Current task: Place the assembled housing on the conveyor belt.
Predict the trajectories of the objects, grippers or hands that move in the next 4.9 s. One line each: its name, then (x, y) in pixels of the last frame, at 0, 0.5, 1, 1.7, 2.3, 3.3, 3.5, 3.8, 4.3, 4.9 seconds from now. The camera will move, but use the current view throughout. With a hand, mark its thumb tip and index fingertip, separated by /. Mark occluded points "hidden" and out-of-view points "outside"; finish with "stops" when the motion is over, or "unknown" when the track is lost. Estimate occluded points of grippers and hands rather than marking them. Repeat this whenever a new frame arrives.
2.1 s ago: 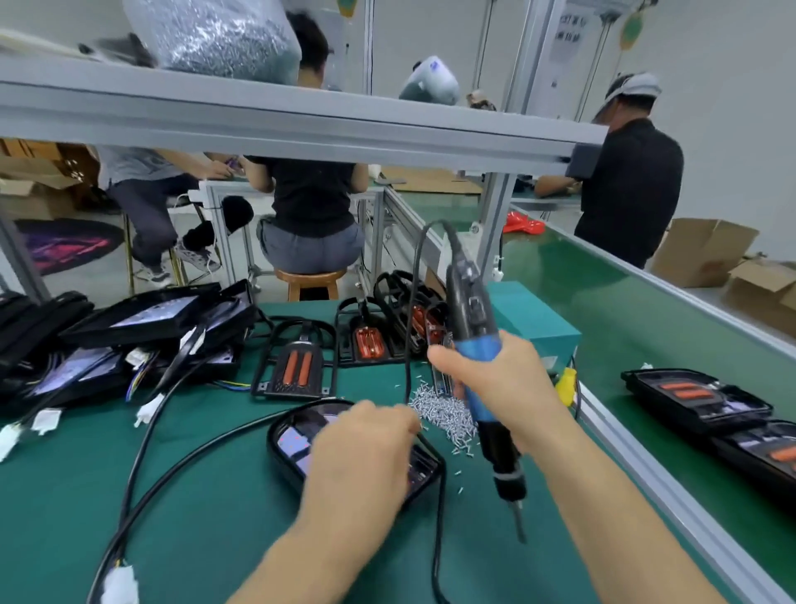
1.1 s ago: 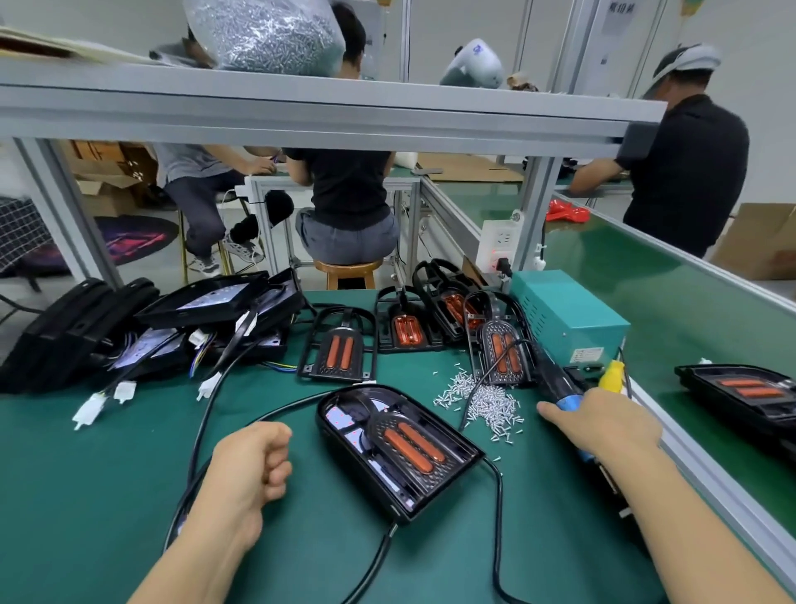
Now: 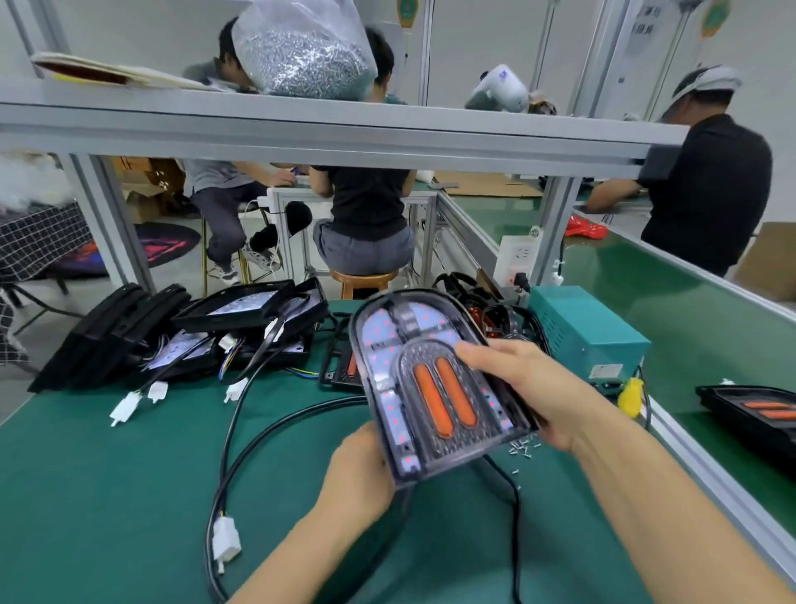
assembled black lamp housing with orange strips and cable: (435, 384) (431, 344) (453, 299) (508, 285) (654, 324) outside outside outside outside outside
left hand: (384, 449)/(383, 430) (304, 421)/(305, 408) (382, 418)/(365, 408) (475, 461)/(472, 418) (487, 330)/(490, 324) (793, 342)/(783, 336) outside/(773, 353) outside/(774, 370) outside/(756, 386) (701, 427)/(701, 415)
right hand: (451, 355)/(439, 373) (450, 314)/(442, 327) (477, 287)/(460, 296) (523, 276)/(491, 283) (692, 299)/(645, 307) outside outside outside outside outside

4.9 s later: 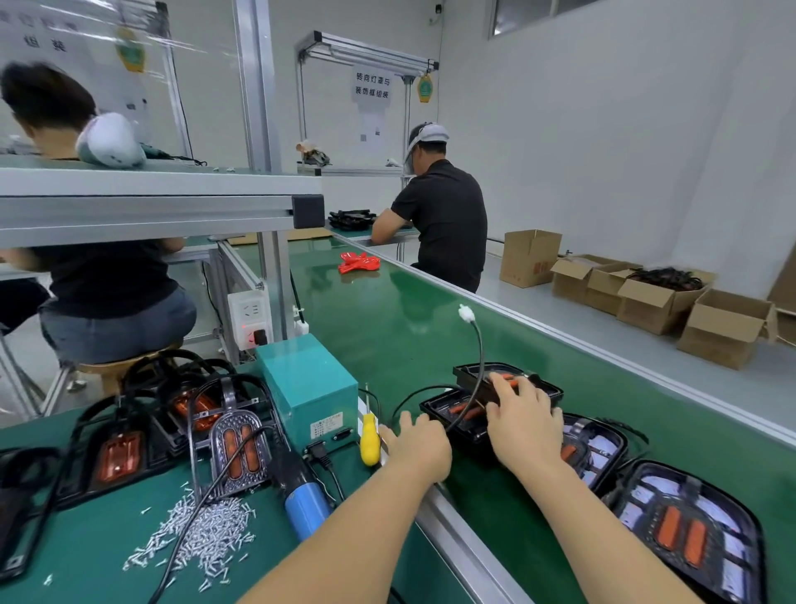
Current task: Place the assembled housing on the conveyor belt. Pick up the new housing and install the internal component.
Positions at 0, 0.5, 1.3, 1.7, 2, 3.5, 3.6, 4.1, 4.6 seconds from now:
blue and black electric screwdriver: (307, 509) (307, 509) (307, 509) (307, 509) (307, 509) (307, 509) (307, 509) (307, 509) (262, 551)
assembled black lamp housing with orange strips and cable: (504, 387) (489, 383) (431, 407) stops
left hand: (422, 448)/(427, 432) (432, 467)/(422, 408) (68, 560)/(87, 464) outside outside outside outside outside outside
right hand: (493, 397)/(494, 368) (492, 402)/(503, 350) (133, 474)/(162, 421) outside/(13, 488) outside outside outside (98, 584)/outside (268, 509)/(283, 473)

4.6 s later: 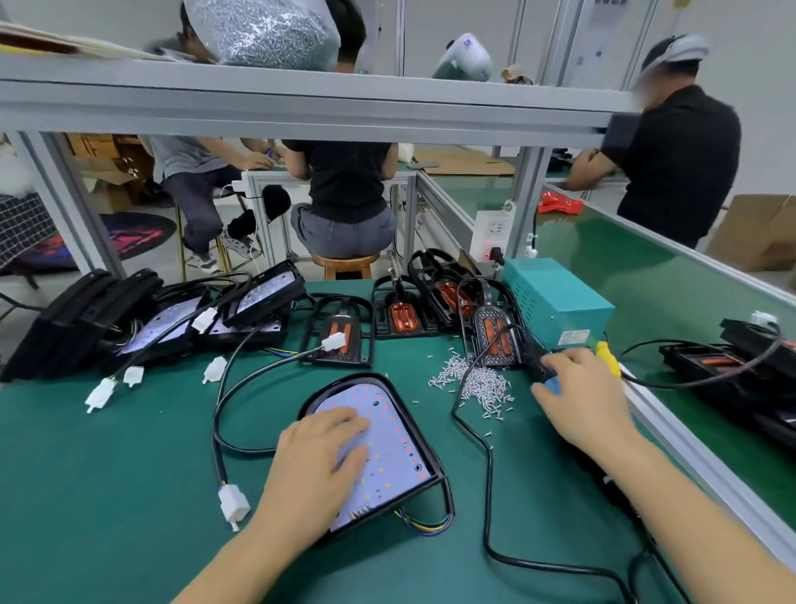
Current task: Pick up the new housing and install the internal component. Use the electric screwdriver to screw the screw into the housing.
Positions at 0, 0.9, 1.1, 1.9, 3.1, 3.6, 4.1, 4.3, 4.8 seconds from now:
blue and black electric screwdriver: (562, 401) (543, 386) (543, 386) (543, 386) (543, 386) (543, 386) (574, 403) (574, 400) (587, 394)
black lamp housing with white LED board and cable: (371, 451) (383, 453) (378, 449) (370, 431) (354, 442) (354, 433) stops
black insert frame with two orange strips: (337, 333) (361, 317) (398, 283) (377, 432) (361, 443) (366, 436) stops
left hand: (365, 439)/(375, 414) (317, 394)/(322, 406) (320, 387)/(315, 399) (311, 370)/(342, 367) (320, 374)/(329, 378) (298, 372)/(301, 380) (372, 348)/(375, 355) (384, 365)/(378, 353) (376, 368)/(379, 357)
right hand: (537, 381)/(543, 360) (396, 307)/(404, 310) (435, 275)/(442, 282) (422, 391)/(403, 400) (389, 408)/(393, 417) (482, 407)/(474, 399) (548, 402)/(573, 397) (541, 402)/(572, 398) (557, 405)/(578, 394)

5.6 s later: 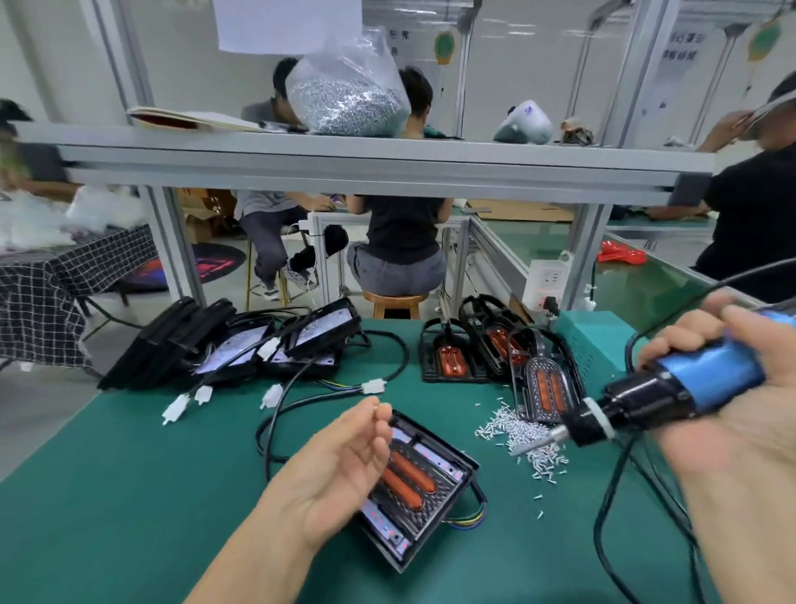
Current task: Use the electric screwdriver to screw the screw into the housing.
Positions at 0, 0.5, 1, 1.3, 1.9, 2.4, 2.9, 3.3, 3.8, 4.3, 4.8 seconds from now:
blue and black electric screwdriver: (715, 371) (581, 361) (569, 369) (573, 373) (587, 380) (554, 366) (526, 363) (575, 378) (559, 385) (525, 385) (512, 382)
small silver screw: (381, 403) (386, 442) (383, 450) (390, 455) (401, 440) (401, 434) (403, 437) (447, 465) (453, 472) (445, 468) (447, 467)
left hand: (378, 407)/(387, 405) (390, 447)/(401, 453) (388, 455)/(398, 457) (393, 460)/(406, 460) (400, 448)/(413, 443) (335, 410)/(322, 435) (367, 416)/(323, 423) (379, 426)/(360, 429) (376, 422)/(352, 417) (376, 417)/(344, 414) (372, 411)/(345, 422)
right hand: (713, 310)/(721, 304) (568, 317)/(588, 303) (553, 323)/(573, 307) (555, 334)/(576, 313) (575, 342)/(592, 324) (538, 335)/(559, 317) (507, 338)/(528, 320) (552, 361)/(567, 332) (533, 367)/(547, 338) (500, 371)/(511, 338) (482, 369)/(504, 343)

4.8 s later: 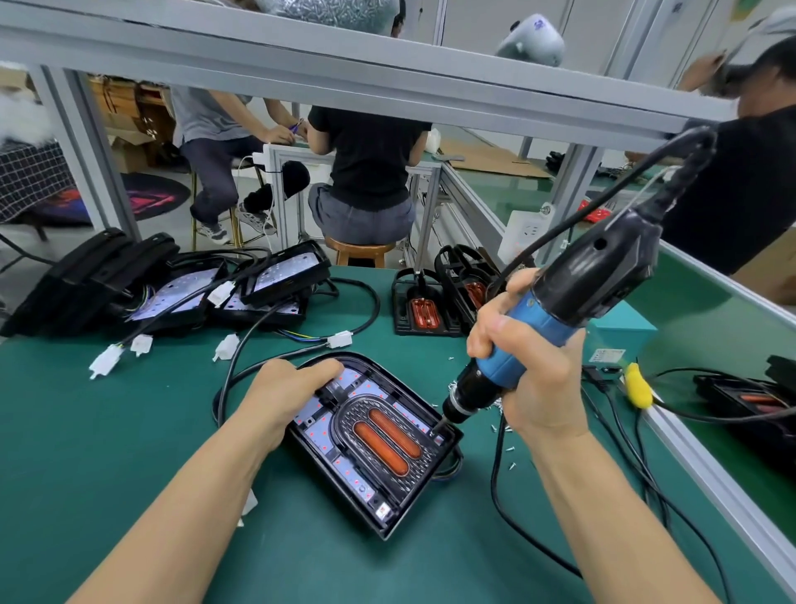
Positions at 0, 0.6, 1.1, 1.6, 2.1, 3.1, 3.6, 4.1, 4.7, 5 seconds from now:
blue and black electric screwdriver: (525, 339) (497, 337) (498, 345) (647, 307) (598, 409) stops
black lamp housing with white LED board and cable: (371, 436) (371, 431) (373, 426) (370, 434) (358, 437) (365, 435) (358, 438) (365, 429) (386, 425) (388, 432)
black insert frame with two orange strips: (384, 438) (386, 433) (387, 426) (382, 437) (370, 442) (377, 434) (372, 440) (376, 434) (393, 432) (405, 437)
left hand: (342, 365)/(311, 376) (343, 364)/(322, 379) (347, 359)/(322, 380) (345, 355)/(315, 377) (336, 366)/(331, 379) (243, 414)/(252, 374) (241, 407)/(253, 405) (247, 393)/(257, 388) (367, 410)/(356, 371) (384, 405)/(361, 381)
right hand: (478, 322)/(508, 294) (450, 336)/(461, 304) (443, 338)/(459, 337) (595, 274)/(624, 263) (553, 386)/(585, 393) (430, 373)/(442, 360) (379, 442)/(401, 421) (377, 443)/(396, 430) (447, 390)/(459, 387) (578, 431)/(608, 418)

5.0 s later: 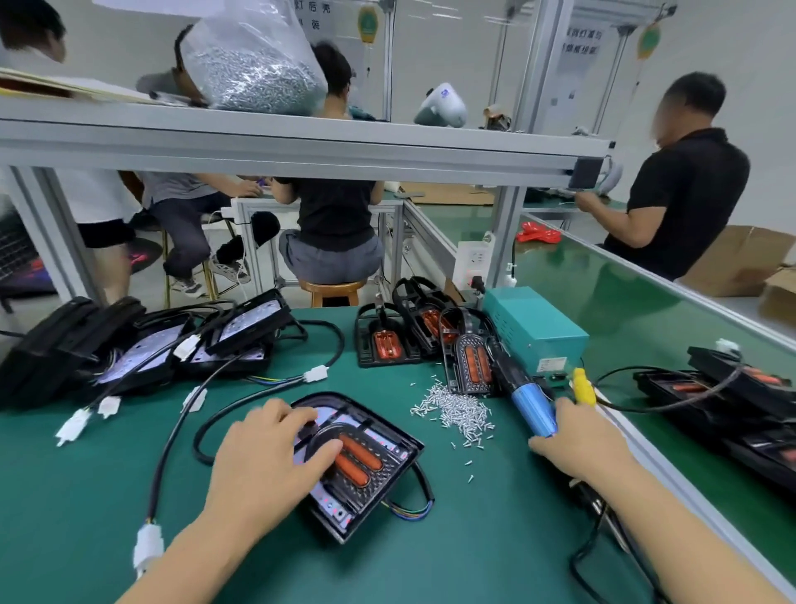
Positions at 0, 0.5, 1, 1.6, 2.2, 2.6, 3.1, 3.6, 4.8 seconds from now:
blue and black electric screwdriver: (541, 417) (562, 401) (667, 349) (589, 345) (495, 342) (489, 343) (489, 346) (473, 352) (461, 360)
small silver screw: hidden hidden hidden (331, 410) (344, 437) (351, 438) (354, 439) (354, 442) (300, 462)
left hand: (340, 435)/(321, 415) (406, 402)/(423, 405) (406, 401)/(410, 410) (320, 414)/(331, 411) (344, 447)/(356, 438) (354, 450)/(365, 443) (358, 448)/(365, 440) (349, 445)/(357, 441) (296, 477)/(297, 459)
right hand: (530, 438)/(556, 422) (536, 426)/(560, 417) (608, 338)/(632, 335) (550, 313)/(573, 313) (459, 311)/(483, 311) (452, 315)/(474, 315) (451, 320)/(472, 320) (432, 329)/(454, 328) (431, 336)/(448, 335)

